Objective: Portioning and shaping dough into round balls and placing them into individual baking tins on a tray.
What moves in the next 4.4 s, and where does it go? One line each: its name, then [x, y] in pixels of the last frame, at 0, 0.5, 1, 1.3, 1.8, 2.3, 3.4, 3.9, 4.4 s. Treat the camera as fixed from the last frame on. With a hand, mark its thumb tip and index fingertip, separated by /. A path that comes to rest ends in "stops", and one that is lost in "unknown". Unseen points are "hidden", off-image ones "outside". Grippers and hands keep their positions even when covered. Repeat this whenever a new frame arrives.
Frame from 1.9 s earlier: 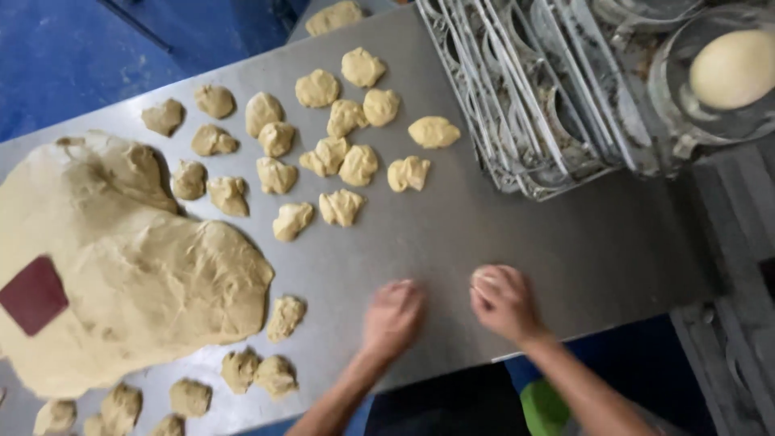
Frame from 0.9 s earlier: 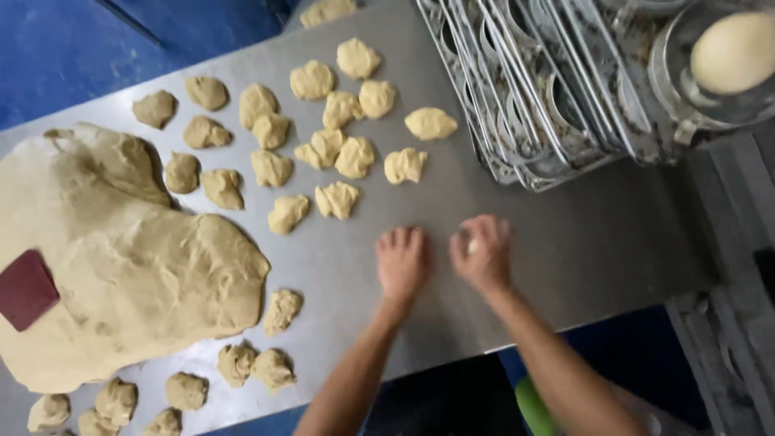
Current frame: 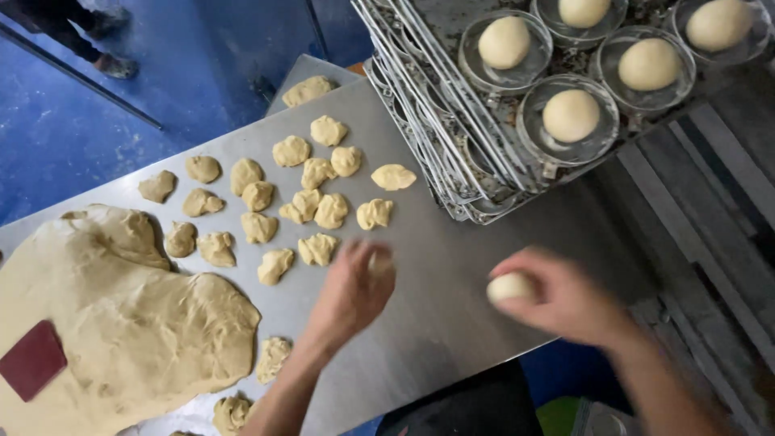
dough ball: [317, 249] [317, 249] [317, 249] [301, 251] [343, 348] [348, 301] [333, 313] [358, 301] [368, 335]
dough ball: [374, 213] [374, 213] [374, 213] [359, 215] [463, 321] [430, 277] [460, 275] [424, 276] [424, 321]
left hand: [392, 276]/[389, 257] outside [326, 144]/[303, 134] [330, 249]/[298, 238] [370, 345]/[344, 318] [372, 308]/[358, 292] [362, 318]/[346, 298] [379, 303]/[371, 288] [381, 321]/[374, 299]

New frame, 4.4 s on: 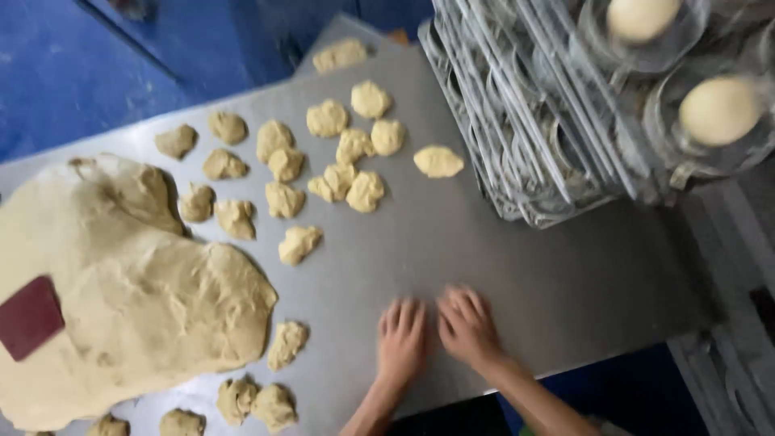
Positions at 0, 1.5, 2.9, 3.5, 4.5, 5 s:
dough ball: [403, 325] [409, 287] hidden hidden hidden hidden
dough ball: [461, 315] [455, 279] outside hidden hidden hidden
dough ball: [299, 243] [299, 243] [299, 243] [299, 243] [390, 299] [385, 320]
dough ball: [364, 191] [364, 191] [364, 191] [364, 191] [456, 289] [477, 304]
left hand: [415, 311]/[410, 288] [422, 295]/[421, 275] outside [334, 159]/[313, 151] [417, 298]/[408, 279] [404, 318]/[395, 297]
right hand: [445, 298]/[449, 284] [438, 276]/[446, 258] outside unknown

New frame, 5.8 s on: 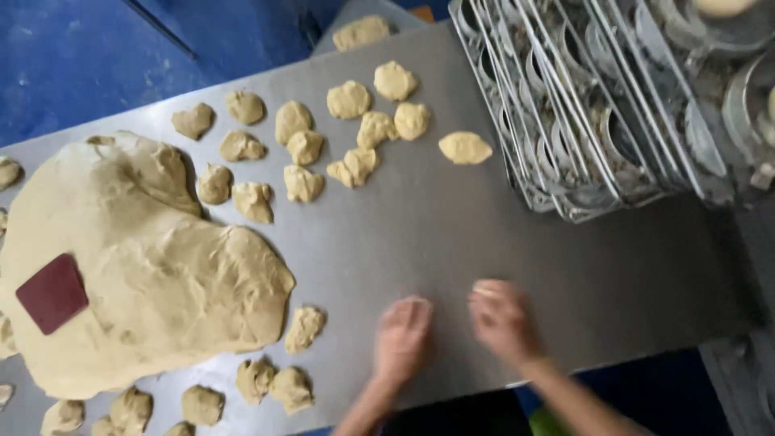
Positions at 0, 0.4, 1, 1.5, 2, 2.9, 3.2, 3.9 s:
dough ball: [408, 321] [401, 323] [395, 284] [421, 302] [380, 318] [392, 279] [378, 308] [395, 288]
dough ball: [493, 303] [493, 303] [489, 266] [474, 292] [496, 291] [486, 261] [501, 286] [495, 271]
left hand: [425, 325]/[423, 299] [420, 327]/[417, 307] [418, 283]/[409, 265] [432, 295]/[428, 277] [411, 309]/[398, 288] [414, 268]/[404, 255] [405, 299]/[399, 283] [412, 289]/[396, 264]
right hand: [472, 306]/[478, 293] [471, 310]/[478, 296] [471, 267]/[482, 247] [459, 281]/[464, 263] [483, 291]/[489, 271] [468, 257]/[477, 245] [484, 285]/[485, 272] [486, 280]/[485, 262]

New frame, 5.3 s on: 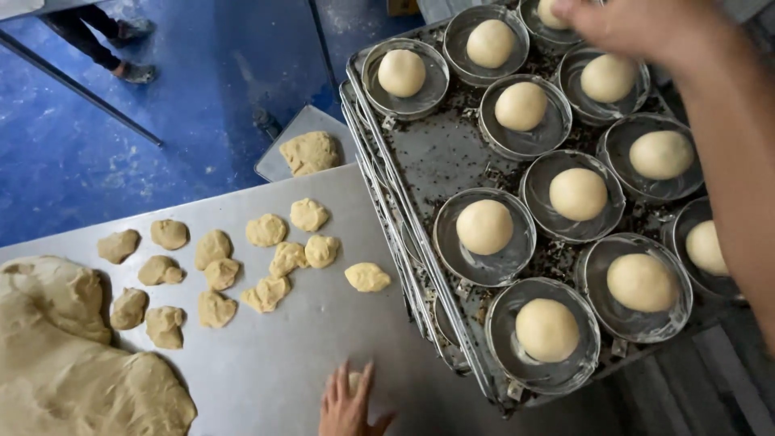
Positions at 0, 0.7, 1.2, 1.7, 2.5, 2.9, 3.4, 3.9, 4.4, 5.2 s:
dough ball: [521, 105] [521, 105] [521, 105] [521, 105] [536, 109] [527, 124] stops
left hand: [374, 389]/[364, 357] [459, 97]/[417, 40] [461, 98]/[415, 49] [557, 324]/[521, 215] [549, 336]/[511, 228] [553, 379]/[521, 253] [572, 426]/[552, 294] outside/[571, 332] [513, 261]/[518, 216] [588, 375]/[563, 265]

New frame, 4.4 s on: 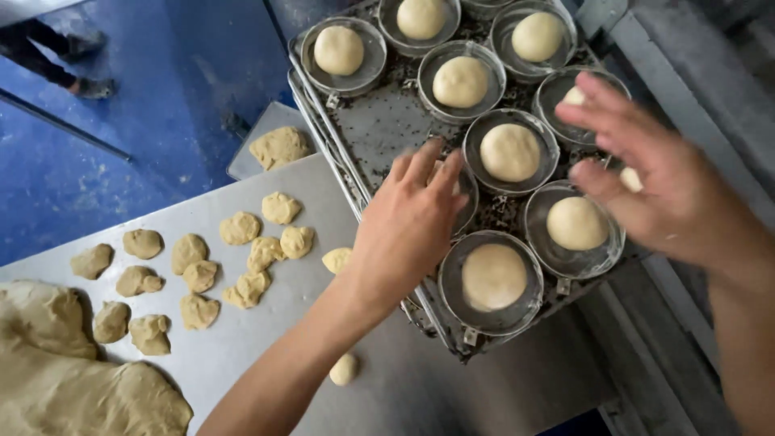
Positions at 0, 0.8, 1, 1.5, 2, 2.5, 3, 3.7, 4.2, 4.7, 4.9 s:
dough ball: [460, 82] [460, 82] [460, 82] [460, 82] [460, 82] [460, 82] [460, 82] [460, 82] [460, 82] [450, 91] [453, 133]
dough ball: [536, 36] [536, 36] [536, 36] [536, 36] [536, 36] [536, 36] [536, 36] [536, 36] [536, 36] [541, 69] [543, 114]
dough ball: [338, 50] [338, 50] [338, 50] [338, 50] [338, 50] [338, 50] [338, 50] [338, 50] [338, 50] [346, 34] [359, 70]
dough ball: [420, 16] [420, 16] [420, 16] [420, 16] [420, 16] [420, 16] [420, 16] [420, 16] [420, 16] [434, 19] [442, 60]
dough ball: outside outside outside outside outside outside outside outside outside outside [523, 42]
metal baking tray with round tins: [487, 125] [487, 125] [487, 125] [487, 125] [487, 125] [487, 125] [487, 125] [487, 125] [481, 114] [465, 138] [463, 179]
left hand: [458, 202]/[456, 157] [532, 295]/[501, 196] [543, 344]/[516, 248] [539, 336]/[518, 244] [536, 331]/[517, 244] [532, 329]/[517, 246] [531, 325]/[517, 241] [505, 331]/[506, 271] [418, 286]/[429, 316] [331, 272]/[349, 276] [336, 308]/[347, 306]
right hand: [578, 171]/[564, 113] [547, 139]/[580, 74] [544, 144]/[567, 82] [502, 59]/outside [603, 180]/[587, 121] [540, 272]/[553, 186] [591, 210]/[617, 139] [702, 202]/[697, 156] [706, 203]/[698, 191] [682, 214]/[624, 226] [667, 272]/[643, 289]

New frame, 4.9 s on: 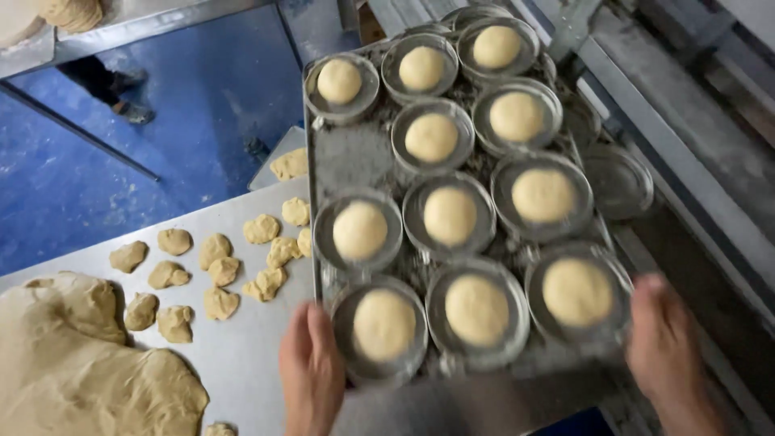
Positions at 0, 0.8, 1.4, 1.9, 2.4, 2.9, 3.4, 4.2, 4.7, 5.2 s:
dough ball: [431, 137] [440, 203] [430, 212] [459, 214] [452, 211] [430, 223] [419, 237] [425, 224] [433, 223] [434, 212]
dough ball: [517, 116] [532, 192] [518, 200] [552, 210] [548, 204] [531, 206] [514, 208] [524, 217] [530, 223] [530, 207]
dough ball: [339, 81] [350, 122] [338, 130] [375, 129] [363, 123] [343, 136] [327, 148] [338, 148] [356, 133] [350, 128]
dough ball: [421, 68] [432, 120] [418, 127] [458, 133] [449, 125] [419, 124] [408, 137] [423, 137] [433, 137] [433, 128]
dough ball: [496, 47] [490, 117] [451, 127] [518, 133] [506, 126] [455, 132] [430, 143] [451, 149] [456, 155] [491, 139]
metal baking tray with round tins: [443, 182] [457, 250] [451, 255] [470, 260] [467, 257] [451, 266] [440, 268] [445, 267] [452, 268] [449, 254]
left hand: [319, 307]/[333, 306] [317, 362]/[337, 360] [320, 376]/[341, 371] [324, 367]/[343, 364] [324, 371]/[341, 370] [321, 378]/[339, 377] [314, 377]/[331, 378] [311, 373]/[327, 368] [306, 366]/[323, 364] [301, 360]/[322, 365]
right hand: [655, 272]/[638, 291] [620, 190]/[530, 222] [613, 226]/[580, 219] outside unknown

